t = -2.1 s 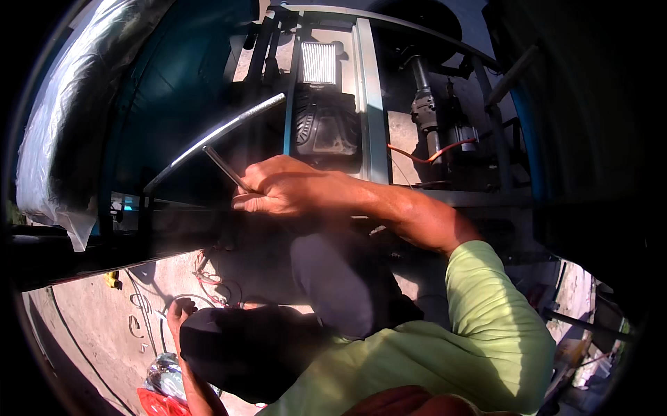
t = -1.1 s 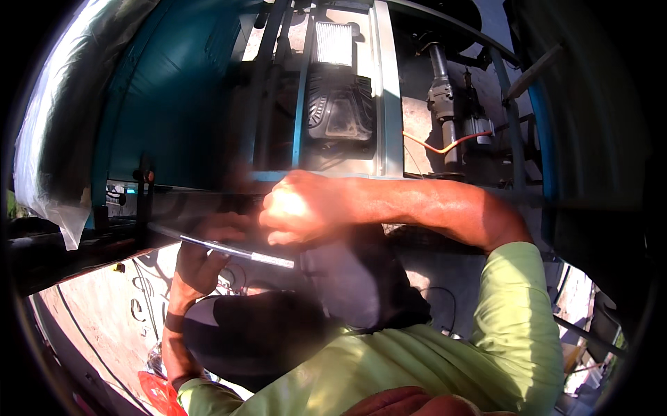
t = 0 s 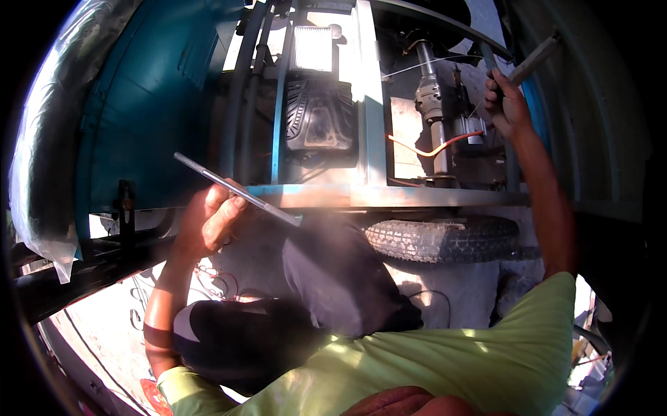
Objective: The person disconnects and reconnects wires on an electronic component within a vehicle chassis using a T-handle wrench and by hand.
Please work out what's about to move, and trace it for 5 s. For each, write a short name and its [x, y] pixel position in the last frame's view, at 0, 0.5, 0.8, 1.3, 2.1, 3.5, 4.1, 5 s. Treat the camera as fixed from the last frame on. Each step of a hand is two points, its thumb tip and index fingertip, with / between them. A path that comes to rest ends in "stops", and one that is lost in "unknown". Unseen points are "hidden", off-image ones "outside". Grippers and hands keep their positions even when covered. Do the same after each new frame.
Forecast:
metal T-handle wrench: [231, 191] [261, 168] [259, 180] [253, 189] [248, 190] [253, 184] [259, 199] [266, 200]
thin bent gray wire: [459, 59] [415, 39] [407, 37] [385, 26] [385, 35] [372, 75] [379, 46] [376, 45]
left hand: [241, 201]/[243, 208] [269, 178]/[264, 181] [269, 180]/[263, 180] [266, 188]/[261, 185] [268, 181]/[263, 180] [264, 186]/[260, 186] [271, 200]/[266, 198] [272, 199]/[268, 196]
right hand: [490, 70]/[484, 76] [401, 42]/[404, 45] [378, 49]/[382, 50] [359, 66]/[366, 64] [366, 70]/[376, 55] [383, 92]/[380, 87] [359, 85]/[352, 81] [361, 85]/[352, 81]

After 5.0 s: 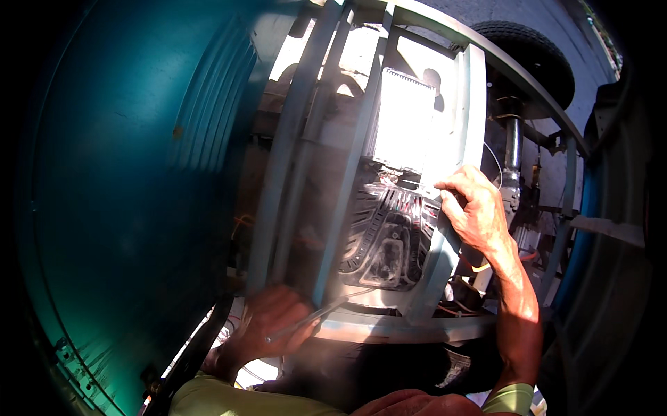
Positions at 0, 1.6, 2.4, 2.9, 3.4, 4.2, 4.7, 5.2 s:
thin bent gray wire: [498, 166] [497, 158] [504, 156] [503, 153] [501, 164] [504, 159] [495, 160] [495, 165]
right hand: [451, 196]/[442, 185] [435, 185]/[434, 179] [433, 184]/[432, 181] [434, 186]/[429, 182] [435, 183]/[433, 178] [438, 188]/[433, 178] [410, 181]/[411, 176] [416, 185]/[414, 176]

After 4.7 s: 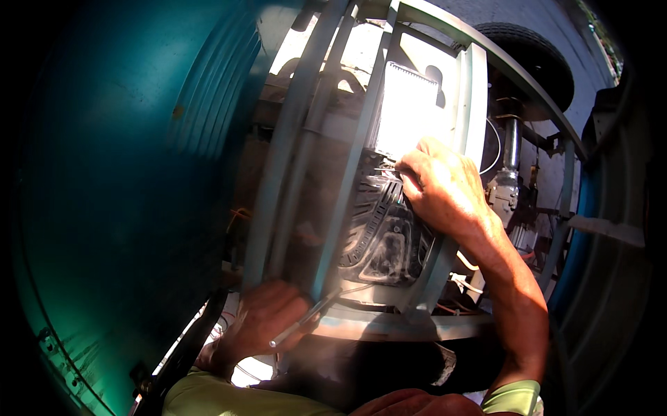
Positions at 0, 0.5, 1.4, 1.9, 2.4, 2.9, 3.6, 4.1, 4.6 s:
thin bent gray wire: [496, 156] [497, 161] [488, 167] [490, 173] [479, 184] [486, 168] [482, 170] hidden hidden
right hand: [412, 175]/[413, 170] [417, 179]/[416, 170] [410, 182]/[410, 169] [406, 177]/[410, 170] [413, 194]/[408, 186] [392, 173]/[398, 179] [391, 170]/[400, 168] stops

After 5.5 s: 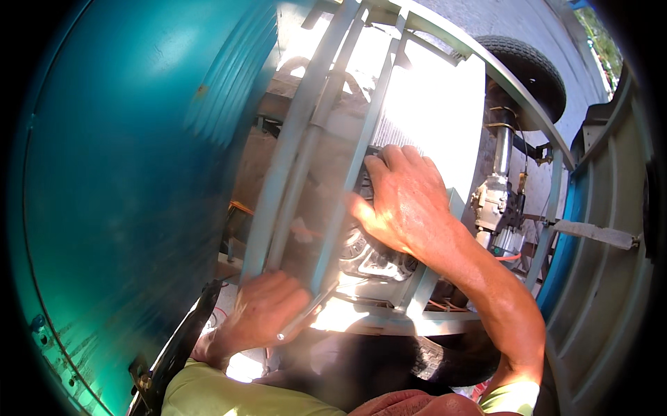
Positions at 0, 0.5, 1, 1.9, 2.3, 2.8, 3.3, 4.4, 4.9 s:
metal T-handle wrench: [306, 313] [310, 312] [309, 314] [311, 311] [310, 312] [308, 313] [308, 311] [312, 304] [313, 297]
right hand: [355, 198]/[376, 167] [337, 186]/[382, 178] [357, 192]/[388, 177] [371, 208]/[376, 176] [397, 185]/[389, 167] [374, 182]/[374, 158] [358, 197]/[373, 157] [359, 182]/[376, 154] [350, 193]/[379, 156]

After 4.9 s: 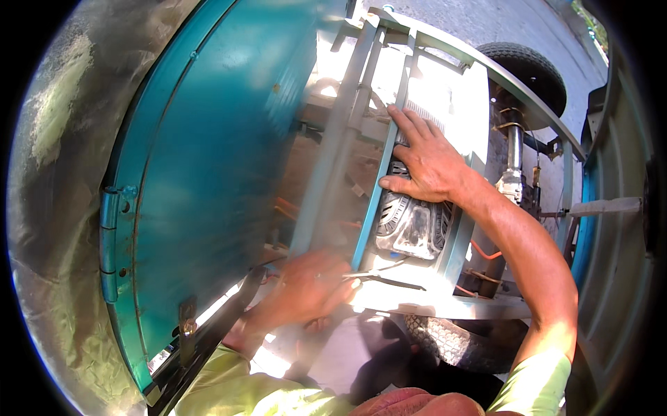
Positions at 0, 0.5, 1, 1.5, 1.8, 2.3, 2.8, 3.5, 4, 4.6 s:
metal T-handle wrench: [352, 276] [346, 276] [341, 282] [305, 285] [291, 310] [278, 333] hidden hidden hidden hidden
left hand: [350, 284]/[344, 277] [352, 283]/[342, 279] [351, 288]/[341, 281] [335, 303]/[327, 296] [294, 320]/[293, 325] [275, 333]/[278, 342] [275, 357]/[273, 361] [160, 279]/[161, 287] [148, 274]/[156, 281] [244, 362]/[246, 359]
right hand: [383, 182]/[405, 154] [384, 180]/[405, 154] [389, 183]/[407, 155] [389, 172]/[410, 146] [394, 161]/[403, 138] [399, 154]/[405, 131] [405, 144]/[406, 120] [381, 165]/[396, 137] [382, 160]/[396, 147] [381, 158]/[396, 147]

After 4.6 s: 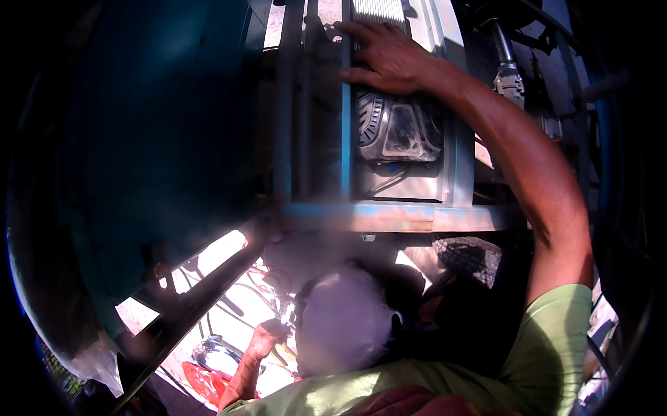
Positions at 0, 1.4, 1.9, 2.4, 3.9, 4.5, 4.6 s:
thin bent gray wire: hidden hidden hidden hidden [514, 371] [477, 340] [476, 337]
curved metal hose clamp: [285, 315] [320, 83] [321, 79] [294, 57] [584, 218] [587, 264] [582, 250]
left hand: [281, 331]/[282, 327] [331, 86]/[329, 87] [326, 82]/[329, 84] [315, 85]/[314, 84] [536, 282]/[538, 247] [550, 305]/[546, 288] [547, 292]/[540, 273]
right hand: [346, 74]/[365, 63] [358, 70]/[368, 69] [361, 70]/[370, 65] [399, 79]/[394, 61] [527, 366]/[528, 357] [462, 352]/[462, 354] [451, 353]/[449, 353]

